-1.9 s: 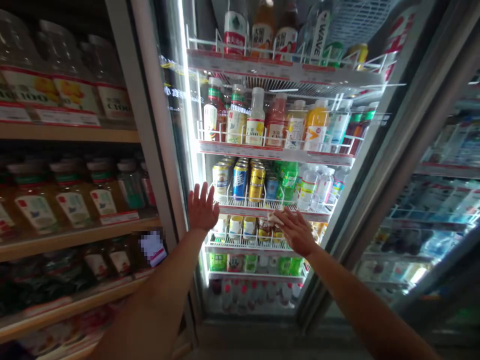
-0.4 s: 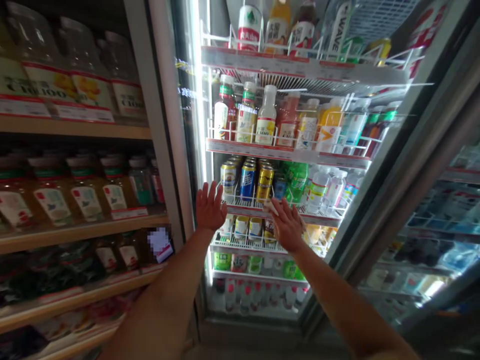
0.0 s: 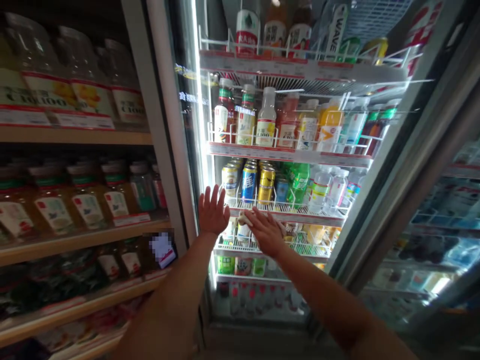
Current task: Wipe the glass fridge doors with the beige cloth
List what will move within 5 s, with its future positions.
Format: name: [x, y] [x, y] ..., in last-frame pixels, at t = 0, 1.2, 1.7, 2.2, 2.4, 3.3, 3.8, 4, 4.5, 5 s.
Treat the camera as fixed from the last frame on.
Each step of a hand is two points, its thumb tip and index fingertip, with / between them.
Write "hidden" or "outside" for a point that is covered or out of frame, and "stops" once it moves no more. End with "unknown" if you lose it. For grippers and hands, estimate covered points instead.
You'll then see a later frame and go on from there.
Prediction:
beige cloth: [253, 221] [304, 204] [257, 225] [273, 238] [291, 231] [353, 214] [357, 172] [339, 171] [351, 104] [272, 180]
left hand: [228, 205]/[224, 189] [227, 225]/[227, 213] stops
right hand: [253, 226]/[241, 217] [300, 216]/[295, 201] [256, 235]/[245, 225] [271, 246]/[260, 239] [291, 239]/[281, 232] [346, 221]/[347, 204] [351, 182]/[351, 165] [334, 180]/[333, 163] [346, 117]/[344, 96] [274, 188]/[259, 184]

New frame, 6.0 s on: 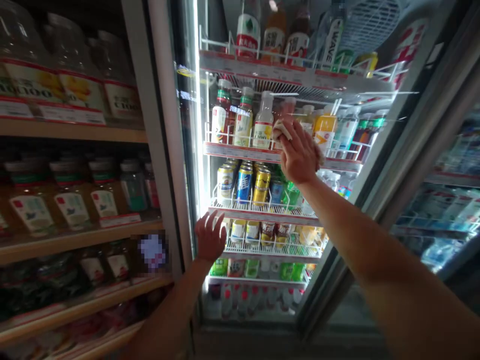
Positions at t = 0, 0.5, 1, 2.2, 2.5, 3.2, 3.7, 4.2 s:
beige cloth: [289, 134] [284, 154] [257, 151] [246, 129] [235, 174] [209, 161] [220, 140] [197, 122]
left hand: [222, 226]/[224, 213] [219, 188]/[219, 170] [219, 189]/[219, 170] [219, 189]/[219, 172] [220, 190]/[217, 171] [219, 184]/[218, 162] [225, 164]/[230, 141] [213, 144]/[203, 124]
right hand: [283, 150]/[273, 136] [275, 169]/[263, 155] [255, 161]/[239, 148] [242, 151]/[226, 136] [237, 188]/[221, 177] [282, 174]/[272, 156] [329, 173]/[339, 152] [332, 177]/[338, 156]

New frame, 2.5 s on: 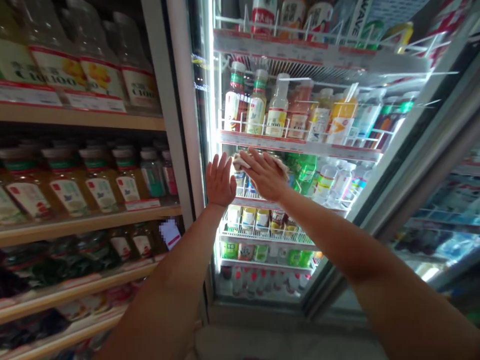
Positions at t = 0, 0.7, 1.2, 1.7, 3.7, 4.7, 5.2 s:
beige cloth: [249, 161] [225, 147] [235, 125] [213, 106] [261, 24] [333, 90] [324, 173]
left hand: [234, 176]/[231, 158] [234, 170]/[233, 148] [240, 150]/[245, 127] [229, 129]/[218, 109] [261, 75]/[271, 29] [318, 122]/[345, 99] [310, 182]/[330, 172]
right hand: [251, 175]/[235, 164] [298, 160]/[288, 142] [346, 160]/[359, 139] [349, 165]/[357, 142] [348, 165]/[356, 143] [352, 165]/[358, 145] [358, 169]/[364, 149]

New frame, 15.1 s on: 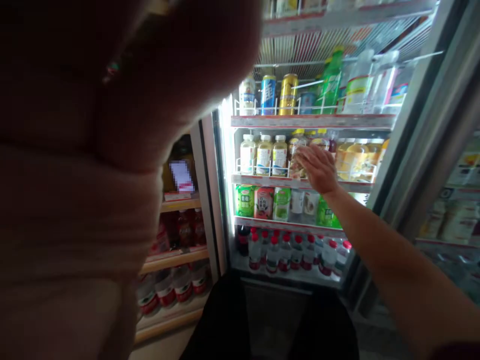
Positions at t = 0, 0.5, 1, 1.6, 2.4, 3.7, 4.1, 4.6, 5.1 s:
beige cloth: [301, 160] [318, 152] [305, 153] [321, 134] [316, 138] [334, 98] [311, 89] [295, 102] [273, 115]
right hand: [304, 166]/[295, 156] [318, 163]/[310, 149] [306, 163]/[295, 151] [328, 137]/[322, 118] [324, 140]/[315, 122] [325, 114]/[323, 91] [304, 102]/[300, 84] [292, 119]/[286, 97] [278, 122]/[269, 107]

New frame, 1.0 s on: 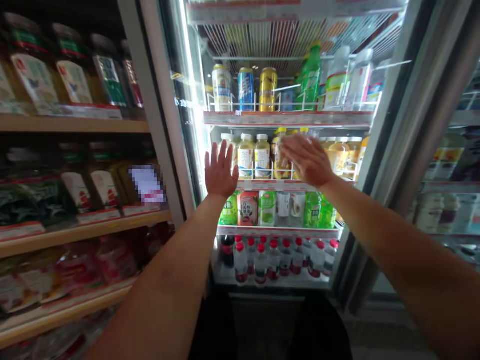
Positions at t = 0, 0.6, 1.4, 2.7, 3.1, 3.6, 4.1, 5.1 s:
beige cloth: [289, 151] [306, 130] [300, 135] [318, 89] [293, 78] [276, 93] [252, 108] [299, 64]
left hand: [237, 166]/[232, 144] [235, 160]/[231, 141] [246, 137]/[243, 112] [240, 144]/[242, 120] stops
right hand: [291, 162]/[278, 150] [313, 134]/[306, 112] [309, 137]/[299, 116] [309, 107]/[306, 81] [286, 93]/[281, 72] [274, 112]/[266, 87] [258, 116]/[246, 99] [299, 78]/[292, 60]

